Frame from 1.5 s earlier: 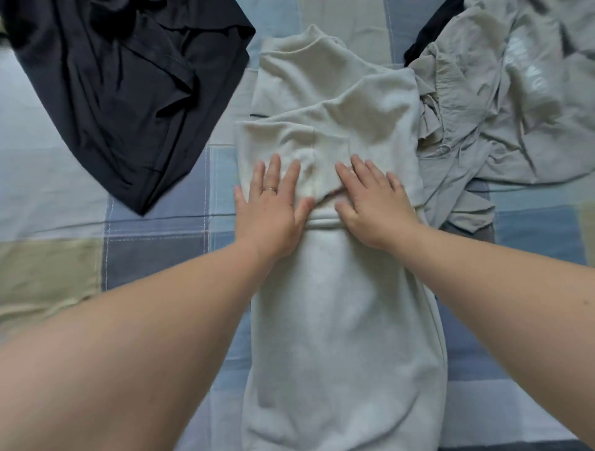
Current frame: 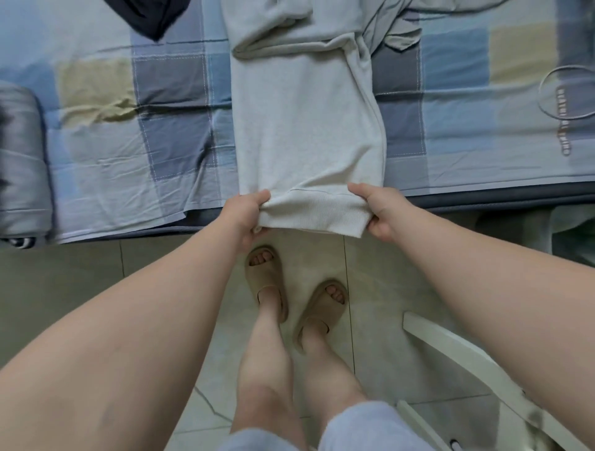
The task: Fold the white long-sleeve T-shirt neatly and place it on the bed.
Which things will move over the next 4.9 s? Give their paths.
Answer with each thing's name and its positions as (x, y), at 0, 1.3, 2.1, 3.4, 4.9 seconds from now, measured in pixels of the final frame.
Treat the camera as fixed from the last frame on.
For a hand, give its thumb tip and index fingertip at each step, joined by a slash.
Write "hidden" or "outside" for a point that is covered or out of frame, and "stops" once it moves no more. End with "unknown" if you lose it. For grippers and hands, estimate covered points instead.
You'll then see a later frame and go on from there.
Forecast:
white long-sleeve shirt: (302, 93) (296, 102) (301, 126) (287, 39) (284, 87)
left hand: (270, 193)/(268, 199) (226, 33)/(238, 43) (272, 119)/(245, 75) (226, 38)/(231, 72) (272, 73)/(268, 53)
right hand: (345, 190)/(350, 192) (353, 36)/(350, 38) (321, 107)/(329, 68) (344, 41)/(345, 58) (302, 74)/(316, 44)

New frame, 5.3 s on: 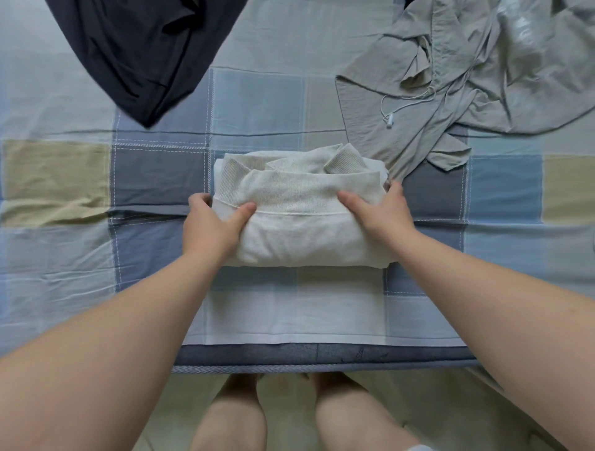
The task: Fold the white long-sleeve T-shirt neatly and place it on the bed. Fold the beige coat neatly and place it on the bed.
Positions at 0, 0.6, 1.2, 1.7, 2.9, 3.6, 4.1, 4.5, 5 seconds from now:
white long-sleeve shirt: (301, 210) (283, 195) outside outside outside outside outside outside hidden
left hand: (252, 202)/(210, 197) (186, 185)/(173, 195) outside outside outside outside unknown
right hand: (338, 191)/(387, 179) (346, 155)/(359, 162) outside outside outside outside unknown

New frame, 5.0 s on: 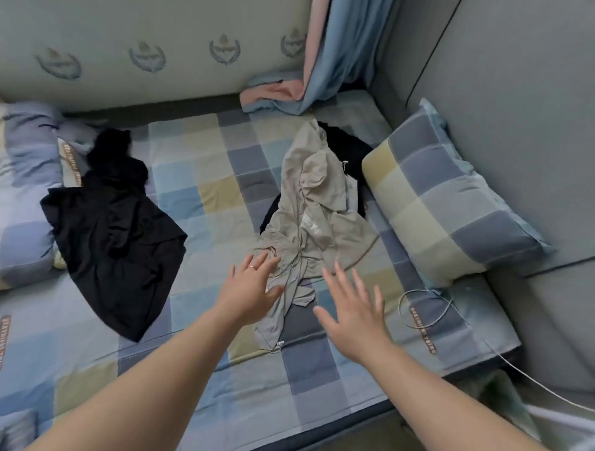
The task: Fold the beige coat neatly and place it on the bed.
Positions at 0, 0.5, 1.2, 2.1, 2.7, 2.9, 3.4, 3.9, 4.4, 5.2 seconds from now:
beige hooded coat: (311, 219) (311, 219) (292, 226) (87, 336) (70, 250) (154, 260) (210, 262) (350, 227) (327, 205) (277, 220)
left hand: (283, 282)/(279, 253) (277, 288)/(272, 260) (255, 251)/(254, 252) unknown
right hand: (317, 301)/(326, 263) (296, 306)/(301, 282) (268, 276)/(283, 238) unknown

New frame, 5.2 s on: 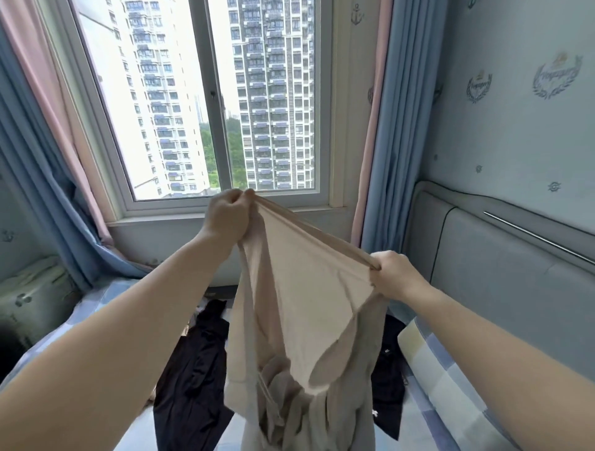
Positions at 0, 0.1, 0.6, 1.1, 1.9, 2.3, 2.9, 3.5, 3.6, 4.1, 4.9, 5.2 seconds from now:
beige hooded coat: (307, 339) (311, 341) (339, 346) (340, 340) (342, 350) (348, 352) (342, 358) (328, 359) (335, 361) (371, 376) (309, 349) (349, 363)
left hand: (251, 189)/(257, 204) (231, 193)/(239, 206) (335, 246)/(325, 256) (288, 219)/(282, 236) (319, 244)/(307, 206) (315, 251)/(311, 258) (337, 282)/(332, 265) (251, 224)/(260, 229) (255, 243)/(258, 238) (353, 295)/(354, 292) (260, 254)/(260, 262) (316, 309)/(316, 280)
right hand: (381, 271)/(377, 279) (388, 273)/(384, 282) (352, 232)/(340, 235) (382, 262)/(379, 267) (346, 256)/(355, 252) (343, 262)/(350, 256) (345, 251)/(337, 254) (379, 290)/(373, 302) (369, 271)/(370, 289) (340, 234)/(345, 242) (362, 276)/(369, 286) (334, 242)/(351, 252)

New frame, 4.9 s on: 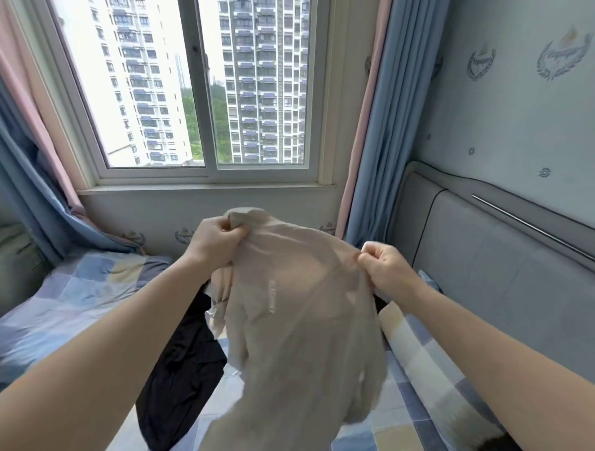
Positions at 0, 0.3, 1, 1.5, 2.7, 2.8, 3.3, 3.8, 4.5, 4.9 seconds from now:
beige hooded coat: (297, 330) (342, 347) (323, 353) (348, 355) (310, 339) (297, 345) (273, 353) (314, 357) (313, 349) (289, 340)
left hand: (247, 230)/(247, 238) (307, 290)/(308, 259) (291, 260)/(284, 254) (341, 271)/(344, 272) (271, 220)/(286, 193) (269, 230)/(292, 203) (252, 237)/(248, 225) (256, 251)/(264, 246) (246, 250)/(249, 257) (201, 239)/(229, 235)
right hand: (356, 257)/(363, 267) (330, 219)/(348, 231) (374, 272)/(373, 282) (368, 247)/(367, 249) (355, 262)/(352, 272) (338, 258)/(340, 287) (334, 273)/(331, 269) (386, 254)/(357, 247) (372, 238)/(374, 236) (366, 227)/(348, 232)

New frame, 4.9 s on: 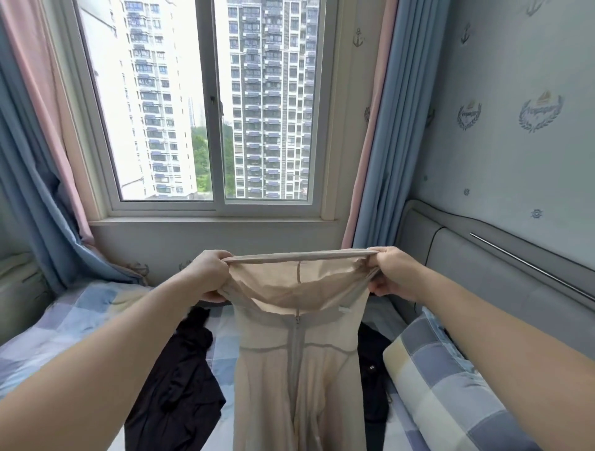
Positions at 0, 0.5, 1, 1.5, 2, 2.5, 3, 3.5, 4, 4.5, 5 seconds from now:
beige hooded coat: (299, 372) (215, 328) (94, 267) outside hidden outside (205, 397) outside outside outside outside
left hand: (216, 272)/(242, 268) (162, 226)/(171, 211) (68, 128)/(78, 120) outside outside (75, 236)/(94, 227) (185, 307)/(189, 301) (211, 426)/(211, 409) outside outside outside
right hand: (371, 263)/(354, 268) (305, 234)/(294, 210) (258, 161)/(240, 165) (235, 170)/(207, 171) (305, 206)/(259, 203) (298, 250)/(270, 243) (266, 304)/(261, 305) (256, 418)/(259, 393) outside outside outside

